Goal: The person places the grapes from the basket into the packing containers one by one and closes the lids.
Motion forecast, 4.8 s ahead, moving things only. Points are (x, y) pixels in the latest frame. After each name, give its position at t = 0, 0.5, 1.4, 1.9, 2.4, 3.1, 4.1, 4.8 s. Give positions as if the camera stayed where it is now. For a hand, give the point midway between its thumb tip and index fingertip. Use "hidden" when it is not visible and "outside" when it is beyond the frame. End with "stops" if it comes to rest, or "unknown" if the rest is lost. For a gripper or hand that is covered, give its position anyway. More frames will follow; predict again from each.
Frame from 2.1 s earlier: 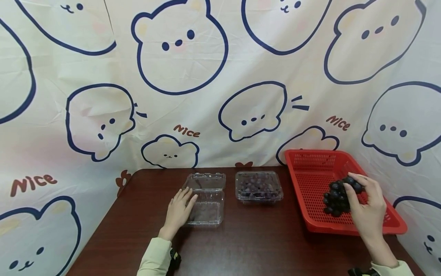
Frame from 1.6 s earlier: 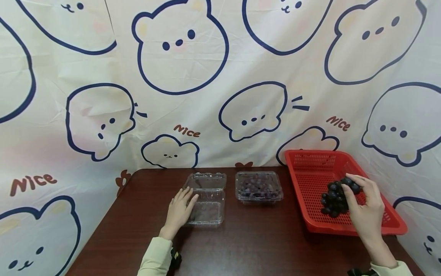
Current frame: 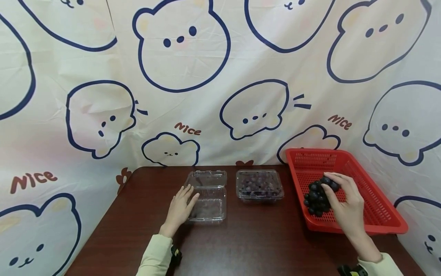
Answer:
bunch of black grapes: (320, 196) (313, 194) (298, 194) (288, 195) (270, 199) (253, 198) (244, 198) (240, 197)
right hand: (320, 181) (311, 179) (291, 182) (281, 182) (266, 185) (247, 182) (238, 182) (233, 182)

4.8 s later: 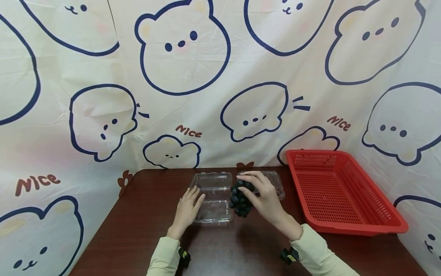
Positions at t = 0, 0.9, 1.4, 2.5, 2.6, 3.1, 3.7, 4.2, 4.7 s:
bunch of black grapes: (241, 198) (235, 193) (232, 192) (224, 189) (224, 189) (222, 187) stops
right hand: (235, 183) (228, 179) (224, 176) (216, 172) (215, 172) (213, 170) (214, 170) (213, 169) (211, 173)

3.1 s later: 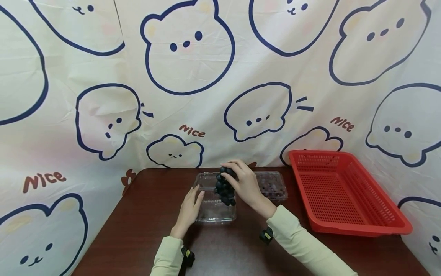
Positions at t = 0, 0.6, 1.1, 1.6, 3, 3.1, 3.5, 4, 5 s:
bunch of black grapes: (225, 186) (226, 185) (225, 184) (225, 185) (222, 189) (222, 190) (219, 191) (216, 194) (212, 196)
right hand: (217, 170) (217, 169) (217, 168) (215, 173) (213, 176) (213, 176) (211, 178) (209, 182) (207, 182)

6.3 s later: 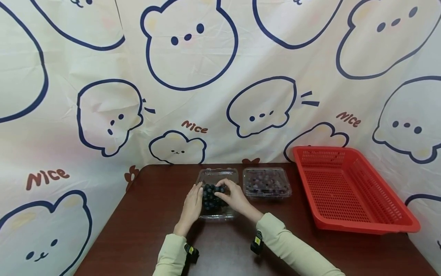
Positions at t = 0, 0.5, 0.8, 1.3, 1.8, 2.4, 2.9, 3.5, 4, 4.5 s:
right hand: (212, 190) (214, 195) (217, 197) (220, 204) (221, 206) (224, 204) (224, 205) (223, 208) (220, 208) (218, 191)

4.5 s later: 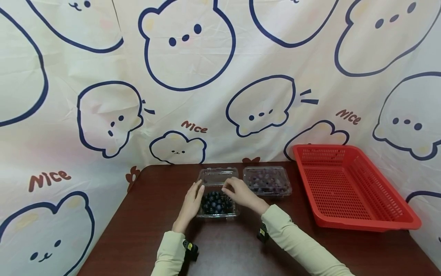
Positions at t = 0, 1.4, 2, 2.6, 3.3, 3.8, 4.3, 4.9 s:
right hand: (218, 190) (226, 176) (227, 180) (227, 181) (229, 179) stops

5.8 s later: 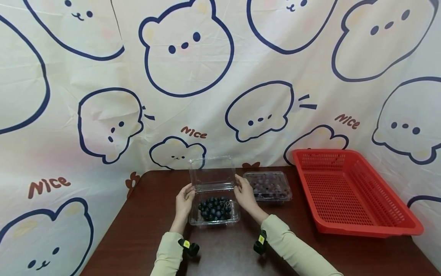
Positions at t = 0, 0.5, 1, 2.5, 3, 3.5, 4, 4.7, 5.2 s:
left hand: (189, 187) (188, 186) (188, 186) (186, 180) (185, 179) (183, 179) (183, 179) (181, 182) (180, 183)

